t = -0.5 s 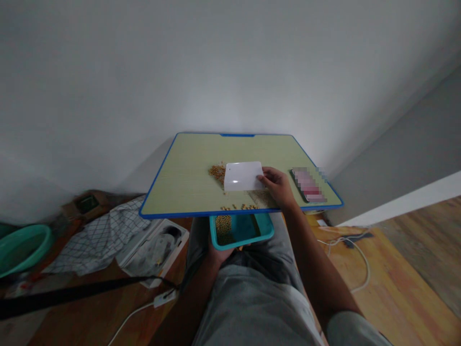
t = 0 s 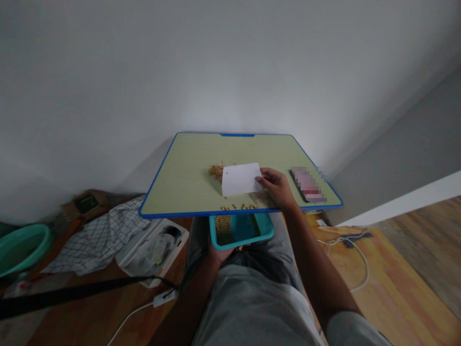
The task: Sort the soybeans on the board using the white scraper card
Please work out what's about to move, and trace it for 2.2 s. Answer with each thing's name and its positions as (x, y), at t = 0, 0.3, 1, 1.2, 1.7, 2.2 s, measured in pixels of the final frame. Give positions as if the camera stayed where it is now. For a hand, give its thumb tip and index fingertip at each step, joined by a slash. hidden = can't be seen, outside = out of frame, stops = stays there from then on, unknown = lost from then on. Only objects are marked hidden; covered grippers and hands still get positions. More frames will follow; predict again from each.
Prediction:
white scraper card: (242, 179) (242, 180) (246, 183) (246, 183) (251, 181) (254, 181)
right hand: (256, 178)/(254, 173) (256, 179)/(254, 173) (259, 180)/(258, 174) (260, 179)/(258, 173) (264, 177)/(262, 172) (268, 176)/(264, 170)

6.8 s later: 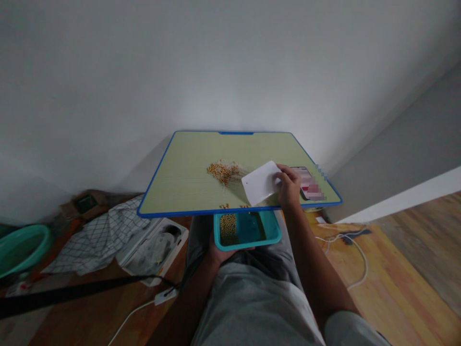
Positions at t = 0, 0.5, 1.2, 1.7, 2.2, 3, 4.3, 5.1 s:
white scraper card: (261, 183) (257, 184) (254, 181) (243, 182) (240, 185) (244, 184) (242, 182) (244, 175)
right hand: (277, 174)/(272, 168) (271, 175)/(268, 169) (268, 174)/(266, 169) (258, 179)/(257, 172) (255, 183)/(254, 175) (257, 181)/(257, 175) (256, 182)/(258, 177) (257, 182)/(264, 174)

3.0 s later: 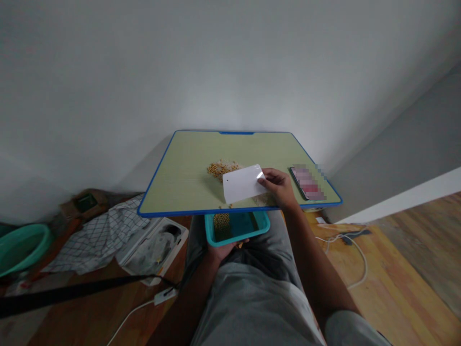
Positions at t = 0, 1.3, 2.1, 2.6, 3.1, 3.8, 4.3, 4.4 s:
white scraper card: (243, 184) (242, 182) (244, 175) (249, 169) (274, 164) (272, 176) (268, 161) (269, 164)
right hand: (257, 180)/(257, 175) (256, 182)/(258, 176) (257, 181)/(264, 174) (258, 182)/(265, 158) (270, 173)/(275, 168) (274, 174)/(282, 173) (277, 174)/(281, 163) (277, 171)/(281, 163)

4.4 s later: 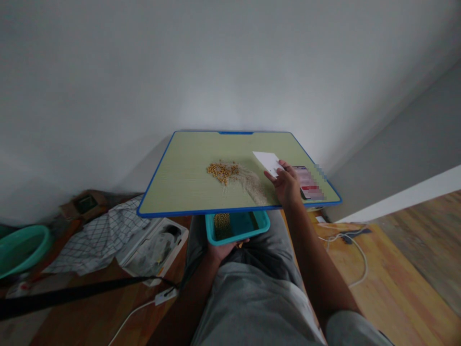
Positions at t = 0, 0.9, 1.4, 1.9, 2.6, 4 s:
white scraper card: (269, 163) (269, 166) (270, 166) (263, 161) (256, 162) (249, 167)
right hand: (277, 170)/(281, 163) (278, 164)/(277, 159) (270, 172)/(281, 164) (267, 171)/(277, 159) (262, 176)/(273, 157) (258, 177)/(266, 155)

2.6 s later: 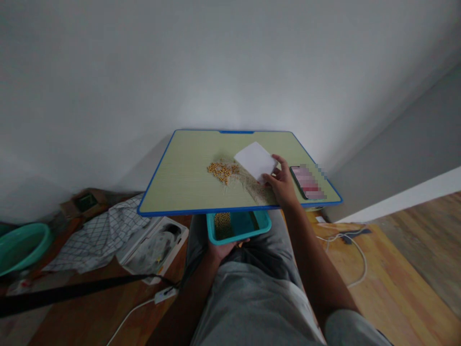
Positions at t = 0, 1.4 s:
white scraper card: (256, 161) (249, 167)

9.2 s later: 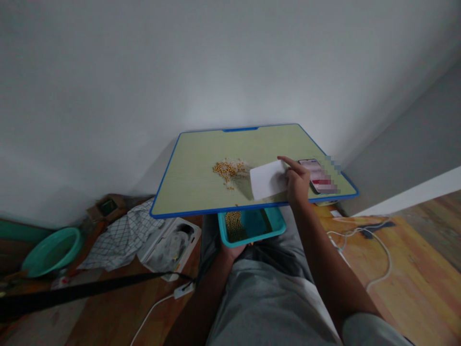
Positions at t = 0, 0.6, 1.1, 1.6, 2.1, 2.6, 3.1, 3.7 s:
white scraper card: (269, 180) (252, 184) (255, 168) (252, 174) (250, 175) stops
right hand: (285, 176)/(277, 157) (264, 182)/(259, 162) (268, 172)/(270, 153) (263, 176)/(264, 158) (262, 177)/(262, 159) stops

